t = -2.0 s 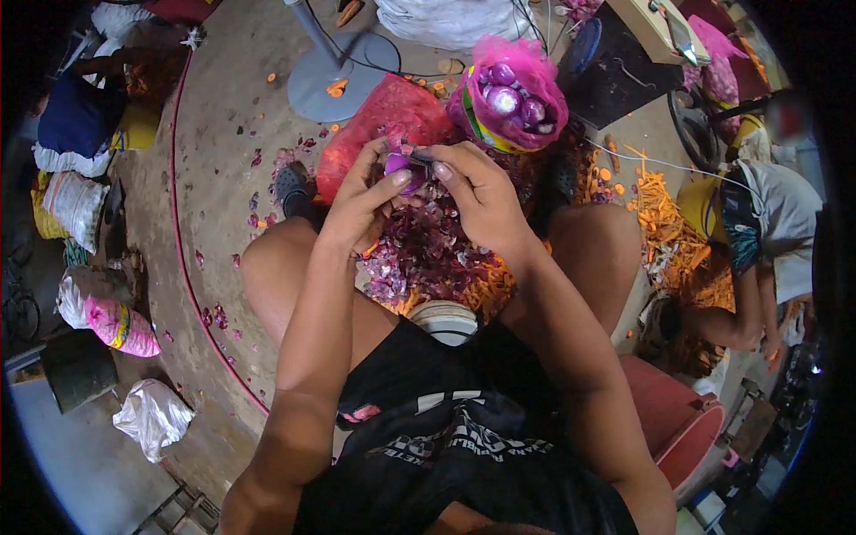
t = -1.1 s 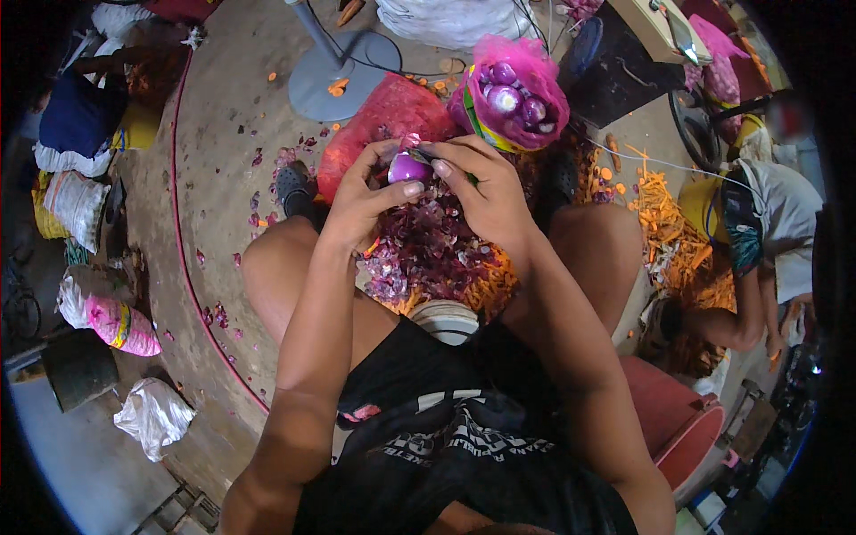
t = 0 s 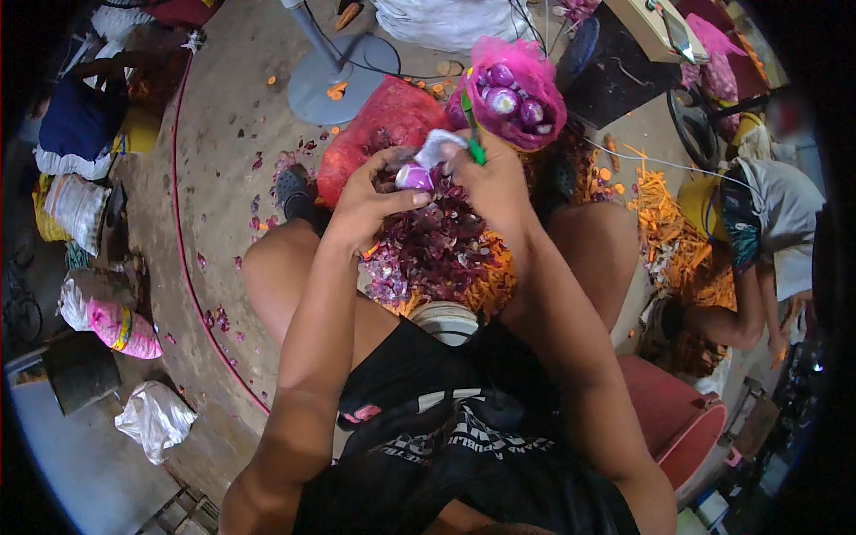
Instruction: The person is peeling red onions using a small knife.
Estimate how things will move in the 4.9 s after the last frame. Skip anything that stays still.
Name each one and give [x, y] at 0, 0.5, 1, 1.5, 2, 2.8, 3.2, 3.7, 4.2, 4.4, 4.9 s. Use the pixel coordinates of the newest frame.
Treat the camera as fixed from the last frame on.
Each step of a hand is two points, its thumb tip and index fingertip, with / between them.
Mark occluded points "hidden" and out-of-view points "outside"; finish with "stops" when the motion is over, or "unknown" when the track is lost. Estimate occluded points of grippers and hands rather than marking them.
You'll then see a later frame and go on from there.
red onion: [416, 179] [388, 161] [402, 167] [400, 166] [399, 165] [403, 166] [412, 185] [392, 174] [390, 165] [400, 173] [393, 166]
small green-handled knife: [473, 136] [463, 156] [427, 155] [442, 174] [441, 172] [426, 151] [452, 136] [419, 168] [423, 159] [440, 139] [425, 158]
left hand: [424, 198]/[413, 153] [381, 155]/[385, 135] [383, 156]/[401, 145] [381, 153]/[399, 145] [376, 152]/[399, 150] [393, 166]/[396, 147] [404, 198]/[404, 146] [409, 192]/[393, 147] [402, 185]/[382, 139] stops
right hand: [446, 152]/[449, 149] [452, 168]/[463, 137] [439, 162]/[426, 140] [434, 176]/[424, 143] [439, 169]/[426, 145] [440, 162]/[425, 143] [455, 144]/[446, 131] [435, 181]/[421, 154] [437, 163]/[424, 145] [446, 150]/[439, 134] [440, 176]/[429, 147]

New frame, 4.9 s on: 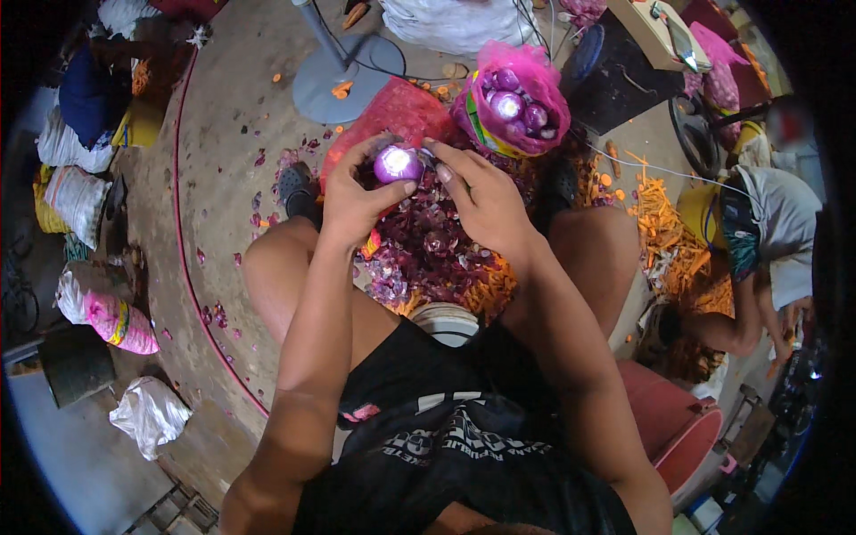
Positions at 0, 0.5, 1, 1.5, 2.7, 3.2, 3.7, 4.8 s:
red onion: [399, 166] [406, 170] [378, 149] [405, 156] [505, 125] hidden hidden hidden
small green-handled knife: [431, 158] [445, 142] [469, 114] [433, 143] [630, 87] [639, 104] [585, 97] [447, 147]
left hand: [412, 188]/[390, 141] [414, 196]/[399, 141] [391, 170]/[364, 126] [419, 183]/[395, 138] [521, 137]/[511, 115] [487, 118]/[484, 109] [396, 150]/[393, 139] [390, 120]/[412, 120]
right hand: [445, 176]/[435, 148] [457, 153]/[448, 135] [474, 147]/[468, 131] [440, 159]/[431, 145] [612, 86]/[612, 89] [619, 104]/[622, 111] [573, 104]/[570, 101] [422, 161]/[431, 121]

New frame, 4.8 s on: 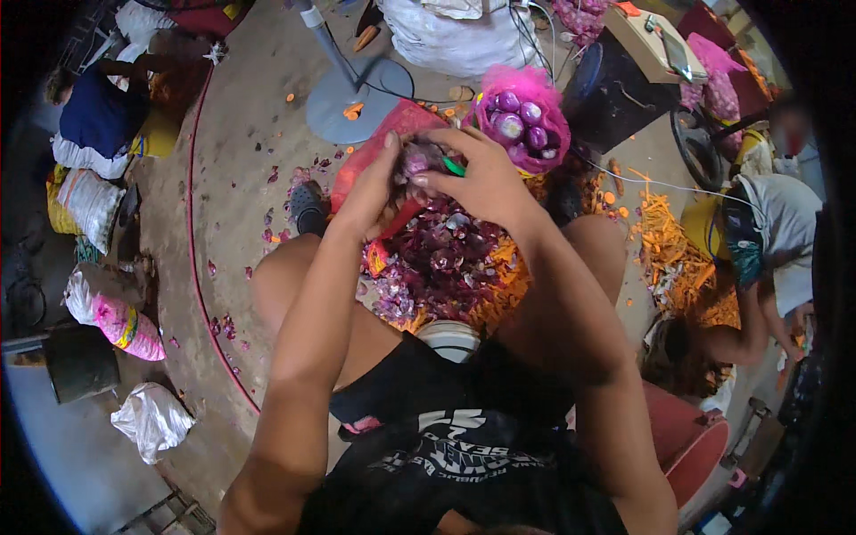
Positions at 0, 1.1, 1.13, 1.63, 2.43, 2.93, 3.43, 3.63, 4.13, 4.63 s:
red onion: [419, 163] [412, 173] [412, 173] [418, 176] [419, 189] [411, 210] [406, 187] [405, 182] [408, 176] [412, 184]
small green-handled knife: [449, 165] [442, 165] [441, 165] [446, 180] [447, 181] [484, 209] [443, 186] [433, 183] [443, 182] [457, 196]
left hand: [397, 140]/[418, 140] [425, 196]/[402, 150] [425, 196]/[401, 149] [434, 204]/[404, 160] [396, 194]/[415, 167] [371, 203]/[415, 175] [417, 199]/[404, 157] [422, 199]/[406, 157] [409, 194]/[404, 157] [410, 198]/[409, 164]
right hand: [426, 178]/[435, 140] [452, 184]/[449, 160] [452, 183]/[449, 159] [439, 193]/[439, 154] [453, 193]/[441, 169] [470, 182]/[456, 179] [449, 199]/[438, 181] [441, 198]/[432, 169] [451, 190]/[447, 166] [440, 201]/[433, 165]

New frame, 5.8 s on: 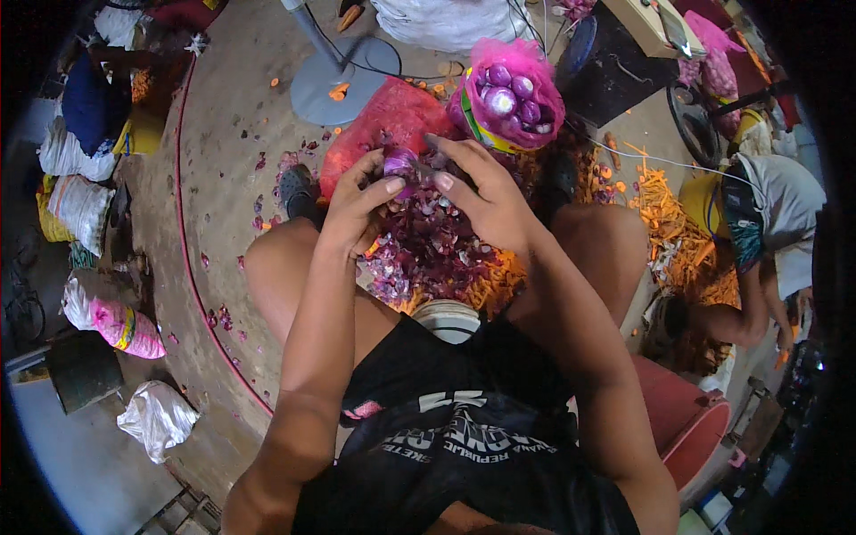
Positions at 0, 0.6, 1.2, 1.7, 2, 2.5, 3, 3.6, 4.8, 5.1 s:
red onion: [400, 169] [404, 178] [412, 186] [391, 174] [391, 178] [396, 186] [414, 191] [420, 185] [404, 173] [412, 174]
small green-handled knife: [433, 169] [429, 170] [444, 145] [451, 176] [448, 176] [425, 170] [480, 193] [483, 157] [431, 164] [453, 142]
left hand: [398, 182]/[397, 158] [393, 175]/[401, 159] [399, 188]/[413, 168] [365, 159]/[395, 164] [363, 160]/[394, 167] [371, 171]/[402, 171] [404, 215]/[415, 155] [423, 219]/[418, 152] [423, 193]/[389, 132] [423, 199]/[395, 133]
right hand: [442, 179]/[434, 143] [438, 180]/[421, 156] [454, 157]/[438, 137] [445, 185]/[435, 147] [442, 187]/[425, 148] [439, 181]/[415, 160] [466, 157]/[447, 149] [440, 179]/[446, 137] [440, 174]/[439, 159] [454, 154]/[450, 140]

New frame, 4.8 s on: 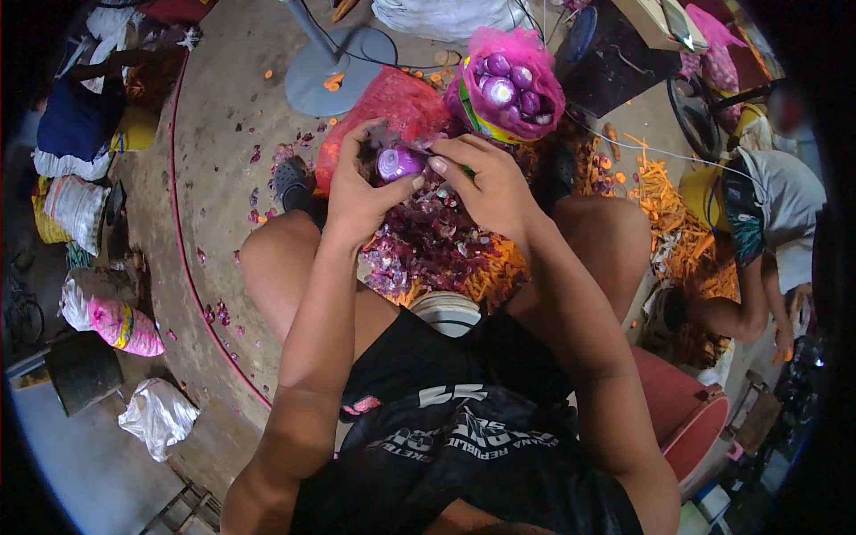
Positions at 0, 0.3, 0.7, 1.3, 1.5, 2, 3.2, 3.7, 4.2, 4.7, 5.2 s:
small green-handled knife: [428, 155] [451, 132] [452, 165] [450, 135] [449, 167] [444, 132] [429, 153] [440, 139] [435, 132] [448, 164] [428, 143]
left hand: [420, 185]/[385, 123] [420, 191]/[390, 123] [412, 185]/[380, 124] [404, 196]/[393, 128] [414, 186]/[398, 135] [417, 192]/[397, 128] [395, 160]/[388, 123] [391, 166]/[399, 129] [390, 179]/[410, 138] [395, 176]/[399, 135] [400, 184]/[394, 129]
right hand: [438, 165]/[436, 149] [452, 144]/[447, 130] [443, 164]/[441, 130] [457, 143]/[445, 132] [445, 165]/[436, 136] [456, 140]/[447, 119] [438, 163]/[433, 132] [451, 150]/[436, 124] [449, 143]/[436, 121] [444, 164]/[434, 129] [442, 149]/[424, 131]

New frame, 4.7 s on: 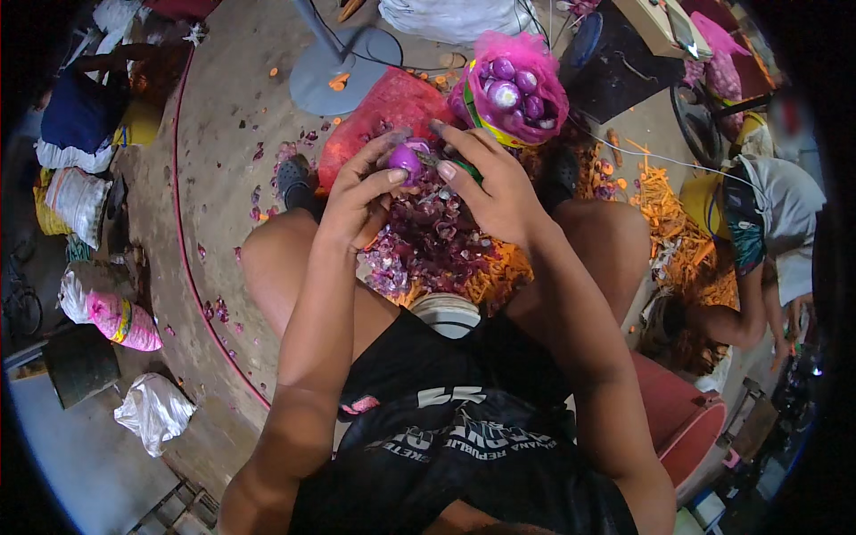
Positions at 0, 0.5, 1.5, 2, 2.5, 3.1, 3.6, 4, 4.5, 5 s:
red onion: [409, 162] [410, 159] [399, 152] [397, 148] [395, 144] [487, 128] [510, 108] [518, 116] [528, 120] [526, 126]
small green-handled knife: [452, 166] [433, 145] [427, 146] [474, 129] [771, 413] [767, 377] [776, 319] [767, 293] [697, 170] [685, 131]
left hand: [399, 177]/[403, 136] [403, 185]/[399, 130] [418, 172]/[381, 117] [387, 157]/[384, 114] [362, 132]/[388, 123] [499, 133]/[484, 116] [523, 123]/[534, 113] [519, 132]/[531, 121] [519, 133]/[540, 123] [519, 134]/[527, 113]
right hand: [448, 166]/[439, 131] [446, 151]/[428, 133] [439, 161]/[429, 134] [480, 136]/[466, 129] [616, 220]/[622, 214] [662, 203]/[667, 208] [687, 200]/[690, 214] [726, 205]/[725, 226] [738, 167]/[738, 198] [762, 178]/[733, 170]

